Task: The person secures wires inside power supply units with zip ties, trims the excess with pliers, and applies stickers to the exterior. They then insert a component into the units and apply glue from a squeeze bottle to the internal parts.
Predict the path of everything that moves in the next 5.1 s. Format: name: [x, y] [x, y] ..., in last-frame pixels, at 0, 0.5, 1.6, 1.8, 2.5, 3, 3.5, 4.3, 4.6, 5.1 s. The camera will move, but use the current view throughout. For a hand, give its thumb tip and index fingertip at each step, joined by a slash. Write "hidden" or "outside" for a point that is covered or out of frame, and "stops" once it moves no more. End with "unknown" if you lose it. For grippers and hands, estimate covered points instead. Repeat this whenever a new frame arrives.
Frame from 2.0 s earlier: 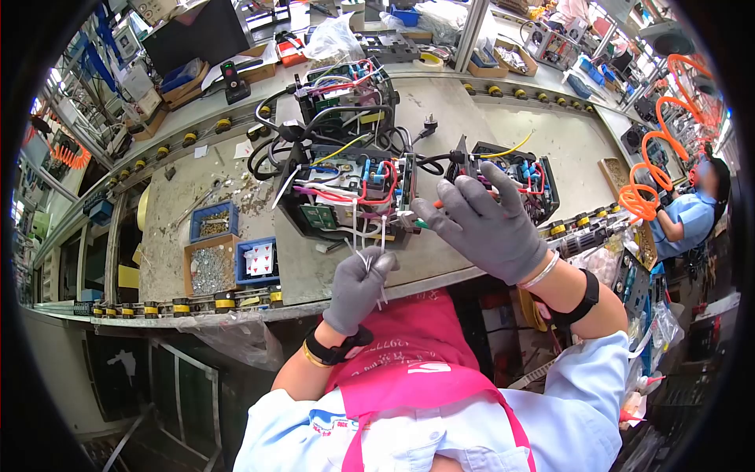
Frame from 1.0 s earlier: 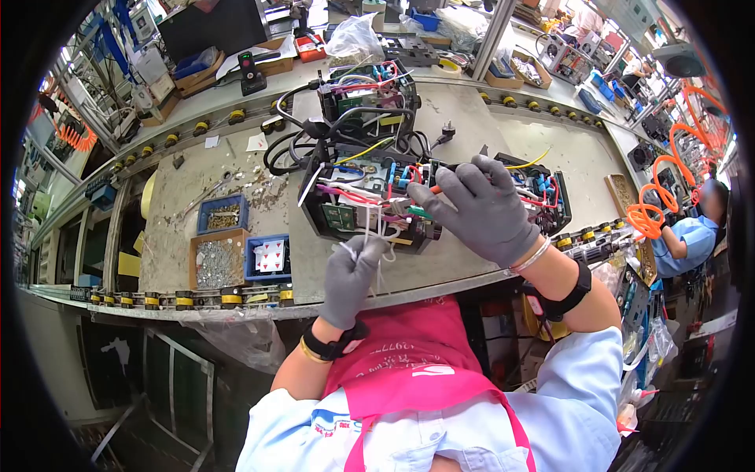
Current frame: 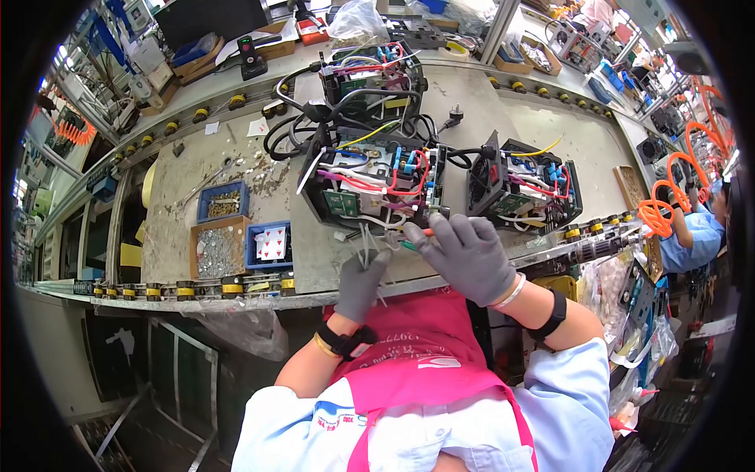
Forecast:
red and green handled cutting pliers: [412, 241] [394, 239] [391, 240] [393, 240] [369, 144] [363, 146] [447, 166] [466, 43] [469, 18] [422, 58]
bunch of white zip tie offcuts: [365, 262] [348, 264] [346, 264] [345, 263] [306, 179] [279, 145] [269, 136] [130, 45] [316, 1] [394, 44]
left hand: [382, 254]/[386, 260] [364, 255]/[371, 261] [364, 256]/[370, 261] [365, 257]/[369, 262] [325, 176]/[291, 185] [290, 136]/[290, 144] [285, 130]/[296, 132] [159, 2]/[172, 14] [317, 6]/[322, 7] [392, 49]/[393, 46]
right hand: [439, 245]/[412, 227] [416, 248]/[397, 222] [412, 244]/[400, 224] [414, 245]/[410, 233] [396, 142]/[364, 125] [388, 144]/[370, 129] [476, 187]/[456, 132] unknown

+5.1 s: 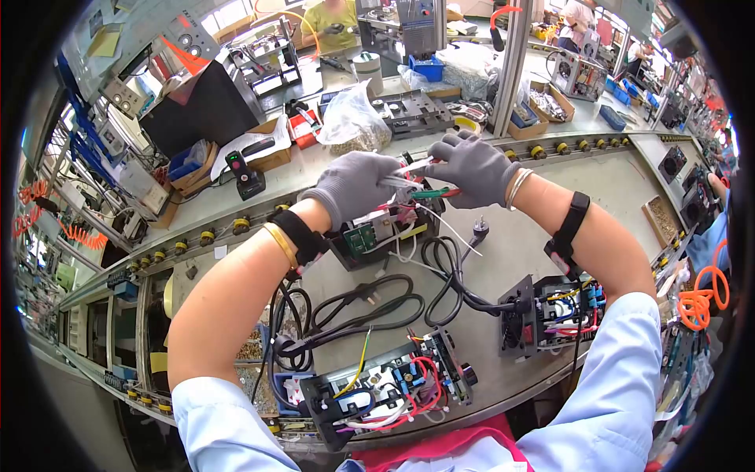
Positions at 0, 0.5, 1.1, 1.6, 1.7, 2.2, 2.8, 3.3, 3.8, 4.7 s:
red and green handled cutting pliers: [432, 189] [416, 171] [360, 185] [357, 190] [358, 191] [447, 167] [446, 196] [442, 206] [409, 231] [400, 238]
bunch of white zip tie offcuts: [395, 179] [341, 146] [313, 185] [305, 170] [309, 166] [436, 245] [433, 253] [427, 257] [428, 281] [415, 298]
left hand: [393, 189]/[394, 179] [335, 139]/[337, 148] [326, 186]/[325, 185] [315, 165]/[312, 180] [315, 162]/[310, 179] [408, 235]/[438, 206] [411, 246]/[420, 235] [404, 256]/[414, 244] [410, 277]/[425, 256] [399, 287]/[402, 284]
right hand: [443, 197]/[423, 173] [436, 188]/[411, 165] [383, 188]/[351, 169] [377, 192]/[360, 178] [379, 191]/[360, 175] [469, 156]/[437, 151] [460, 185]/[439, 185] [453, 195]/[460, 187] [429, 228]/[417, 222] [422, 235]/[411, 232]

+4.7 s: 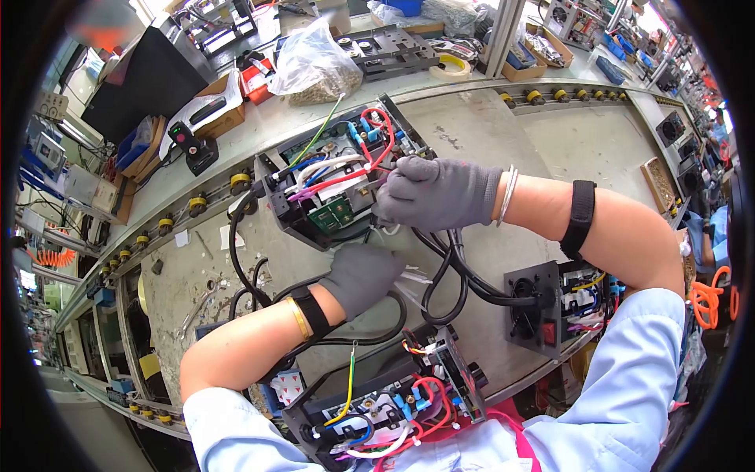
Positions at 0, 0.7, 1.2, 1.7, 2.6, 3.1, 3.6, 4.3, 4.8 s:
red and green handled cutting pliers: [383, 212] [395, 208] [619, 421] outside [566, 445] [643, 422] [634, 421] [638, 426] [627, 435]
bunch of white zip tie offcuts: [407, 281] [399, 272] hidden outside hidden hidden hidden hidden hidden
right hand: [413, 205]/[398, 204] [406, 200]/[412, 182] [622, 419]/[644, 425] outside/[489, 458] [561, 447]/[575, 419] [637, 421]/[648, 417] [630, 424]/[638, 427] [640, 425]/[645, 424] [608, 397]/[614, 388]

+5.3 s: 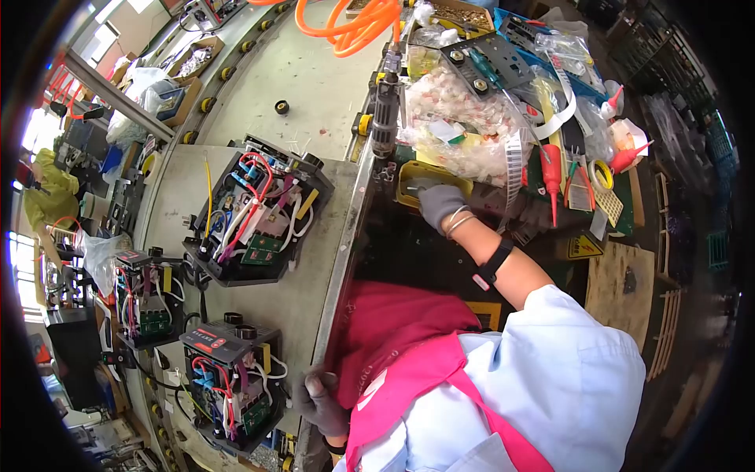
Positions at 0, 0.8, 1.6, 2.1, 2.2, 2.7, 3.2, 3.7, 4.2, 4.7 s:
yellow sticker sheet: [420, 203] [327, 282] [315, 317] [305, 309] [304, 310] [303, 312] [303, 312] [309, 309] stops
purple handled blade tool: hidden hidden [323, 250] [385, 270] [388, 281] [384, 317] [382, 336] [341, 201] [191, 160] [225, 136]
left hand: [306, 379]/[319, 370] [356, 325]/[334, 301] [314, 321]/[287, 306] [318, 321]/[283, 306] [319, 321]/[282, 305] [318, 326]/[280, 305] [319, 322]/[283, 306] stops
right hand: [422, 204]/[425, 196] [354, 285]/[356, 278] [328, 228]/[285, 251] [316, 299]/[300, 287] [317, 309]/[303, 298] [320, 314]/[299, 307] [323, 315]/[299, 311] [251, 271]/[237, 268] [185, 236]/[192, 241] [178, 209]/[179, 227]

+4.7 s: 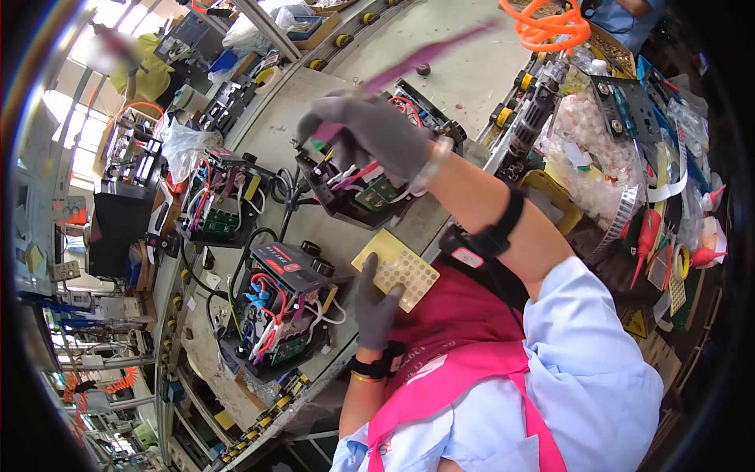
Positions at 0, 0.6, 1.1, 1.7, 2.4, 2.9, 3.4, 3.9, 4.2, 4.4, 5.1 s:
yellow sticker sheet: [395, 270] [383, 271] [384, 280] [328, 418] [285, 417] [197, 415] [156, 392] [147, 367] [176, 350] [194, 360] [203, 362]
purple handled blade tool: [401, 71] [457, 320] [464, 306] [229, 292] [207, 277] [171, 409] [210, 386] [198, 362] [123, 172] [159, 153] [168, 167]
left hand: [399, 289]/[374, 257] [397, 288]/[368, 256] [397, 298]/[368, 263] [343, 434]/[320, 407] [299, 430]/[273, 410] [227, 417]/[188, 399] [187, 385]/[151, 369] [176, 362]/[144, 346] [195, 369]/[172, 346] [203, 376]/[186, 360] [206, 374]/[188, 364]
right hand: [321, 121]/[311, 139] [408, 285]/[387, 275] [398, 281]/[380, 269] [220, 351]/[218, 349] [219, 350]/[223, 345] [165, 420]/[157, 413] [183, 379]/[173, 389] [174, 354]/[162, 361] [130, 246]/[131, 247] [157, 216]/[157, 219] [169, 219]/[175, 221]

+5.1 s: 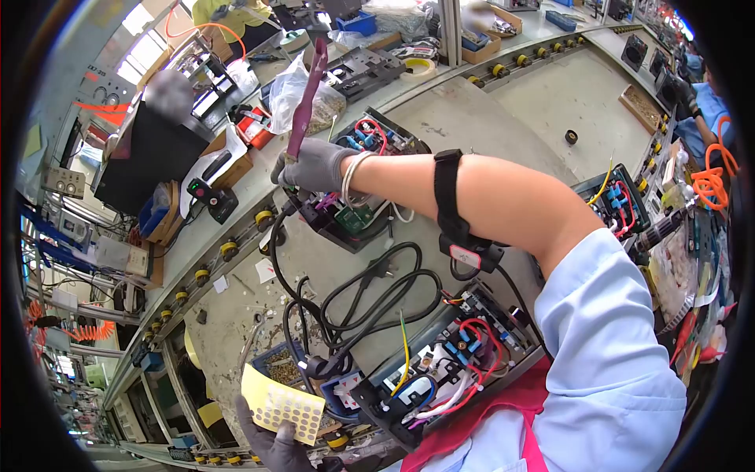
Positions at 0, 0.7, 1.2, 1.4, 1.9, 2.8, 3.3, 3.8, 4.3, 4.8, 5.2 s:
yellow sticker sheet: [283, 405] [619, 451] hidden [696, 319] [649, 300] [644, 298] [644, 304] [644, 304] [644, 304] [644, 304] hidden
purple handled blade tool: [306, 104] [547, 462] [650, 357] [644, 324] [623, 274] [615, 276] [618, 277] [618, 277] [618, 277] hidden hidden
open black power supply unit: [448, 366] [448, 366] [448, 366] [448, 366] [448, 366] [448, 366] [448, 366] [448, 366] [448, 366] [448, 366] [437, 346]
left hand: [290, 426]/[245, 397] [548, 443]/[516, 399] [619, 381]/[613, 342] [587, 385]/[582, 358] [570, 389]/[566, 369] [566, 389]/[563, 370] [559, 391]/[557, 373] [561, 389]/[560, 371] [532, 405]/[525, 386] [431, 450]/[415, 441] [390, 414]/[381, 388]
right hand: [280, 177]/[284, 184] [579, 412]/[577, 406] [673, 326]/[676, 319] [661, 318]/[664, 309] [624, 296]/[624, 287] [621, 292]/[620, 279] [626, 295]/[626, 294] [621, 287]/[616, 278] [636, 292]/[632, 286] [644, 256]/[655, 234] [624, 204]/[622, 193]

